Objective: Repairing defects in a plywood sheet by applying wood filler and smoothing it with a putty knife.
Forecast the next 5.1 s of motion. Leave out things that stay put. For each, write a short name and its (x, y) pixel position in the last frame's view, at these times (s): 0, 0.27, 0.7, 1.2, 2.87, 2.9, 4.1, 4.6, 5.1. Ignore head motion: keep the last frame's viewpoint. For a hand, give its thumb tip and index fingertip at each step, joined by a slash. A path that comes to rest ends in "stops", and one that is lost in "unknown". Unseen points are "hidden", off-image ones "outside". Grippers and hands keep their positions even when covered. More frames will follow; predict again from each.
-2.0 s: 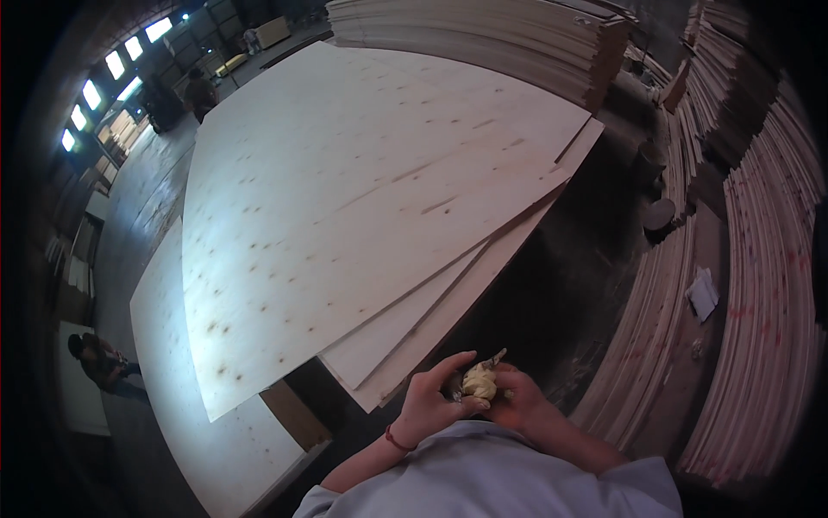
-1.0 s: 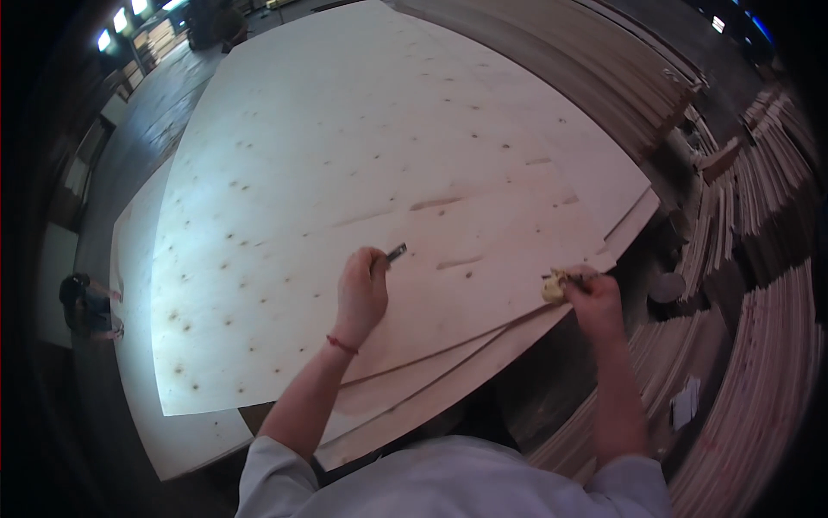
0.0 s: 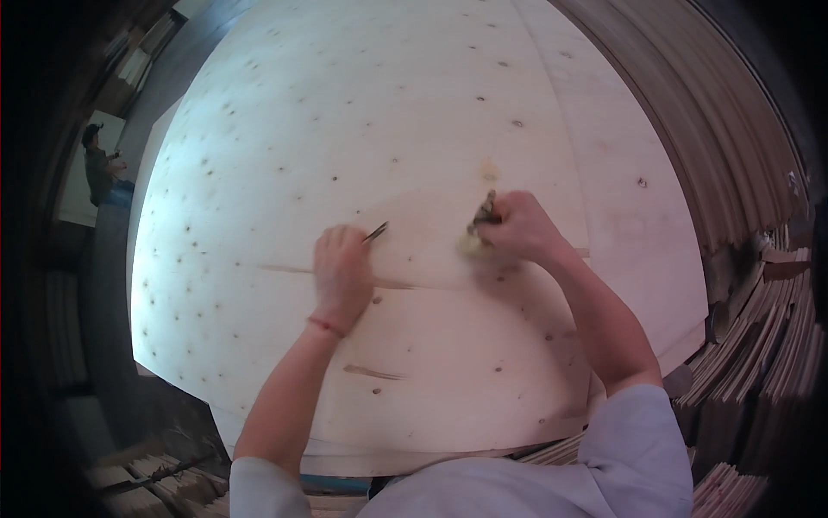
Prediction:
small metal putty knife: (376, 233) (413, 173) (413, 164) (446, 79) (496, 330) (530, 322) (667, 276) (671, 267) (675, 259)
scraper with lump of yellow wood filler: (477, 231) (505, 156) (485, 92) (563, 319) (712, 377) (714, 371) (669, 142) (478, 20) (417, 32)
left hand: (367, 243)/(366, 240) (401, 185)/(399, 181) (403, 175)/(401, 171) (436, 86)/(435, 88) (488, 353)/(487, 354) (526, 342)/(526, 342) (669, 284)/(669, 285) (683, 268)/(683, 268) (678, 257)/(676, 263)
right hand: (488, 215)/(493, 216) (504, 143)/(510, 150) (483, 96)/(489, 93) (565, 315)/(565, 312) (710, 378)/(713, 376) (713, 372)/(716, 369) (671, 137)/(665, 134) (476, 14)/(477, 16) (420, 28)/(418, 29)

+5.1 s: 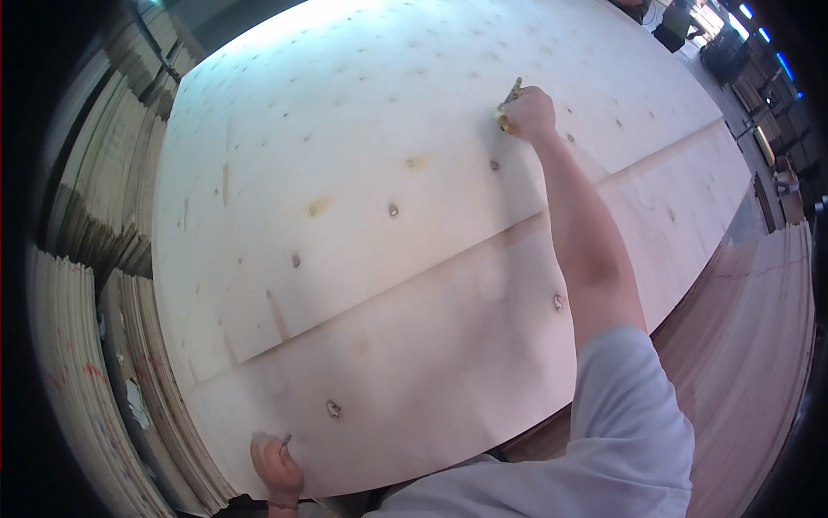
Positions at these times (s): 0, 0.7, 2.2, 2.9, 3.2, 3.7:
small metal putty knife: (285, 442) (496, 110) (163, 487) (123, 453) (105, 403) (112, 260)
scraper with lump of yellow wood filler: (506, 111) (585, 291) (175, 492) (125, 430) (113, 390) (118, 244)
left hand: (285, 445)/(281, 442) (483, 113)/(476, 115) (157, 482)/(167, 471) (128, 448)/(112, 432) (115, 402)/(93, 377) (115, 262)/(115, 261)
right hand: (512, 111)/(514, 112) (593, 296)/(593, 287) (178, 494)/(173, 483) (133, 424)/(131, 418) (121, 386)/(119, 381) (119, 241)/(119, 236)

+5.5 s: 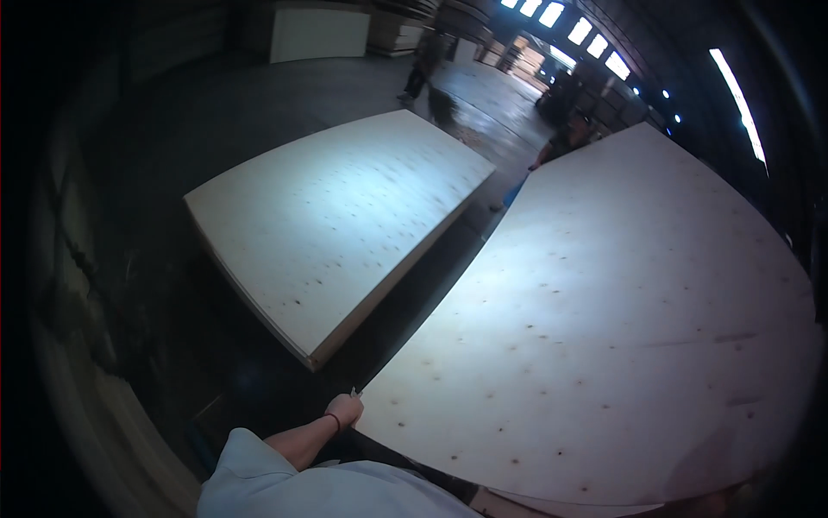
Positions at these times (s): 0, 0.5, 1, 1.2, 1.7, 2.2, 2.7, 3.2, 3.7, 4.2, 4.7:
small metal putty knife: (353, 392) (377, 394) (295, 381) (245, 392) (308, 307) (252, 340) (204, 369) (179, 315) (169, 299) (253, 249) (272, 214)
scraper with lump of yellow wood filler: hidden hidden (580, 379) (568, 376) (488, 315) (414, 328) (356, 381) (273, 290) (250, 244) (258, 259) (281, 224)
large knotted plywood sheet: (621, 278) (527, 157) (353, 187) (353, 187) (342, 196) (333, 225) stops
left hand: (356, 400)/(352, 407) (378, 395)/(385, 405) (307, 401)/(303, 402) (262, 412)/(254, 408) (312, 306)/(302, 319) (257, 342)/(252, 353) (206, 372)/(204, 380) (176, 318)/(178, 321) (168, 299)/(167, 300) (245, 251)/(246, 250) (269, 215)/(268, 217)

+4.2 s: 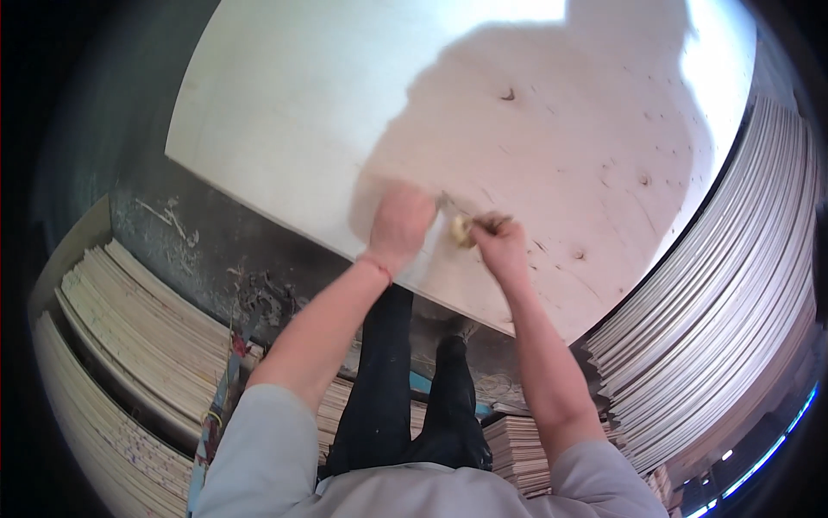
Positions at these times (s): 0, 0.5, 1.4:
small metal putty knife: (441, 202) (458, 66) (595, 222)
scraper with lump of yellow wood filler: (466, 229) (504, 101) (532, 279)
left hand: (420, 217)/(422, 215) (451, 73)/(446, 76) (585, 223)/(582, 223)
right hand: (471, 227)/(468, 221) (506, 103)/(508, 102) (531, 289)/(531, 289)

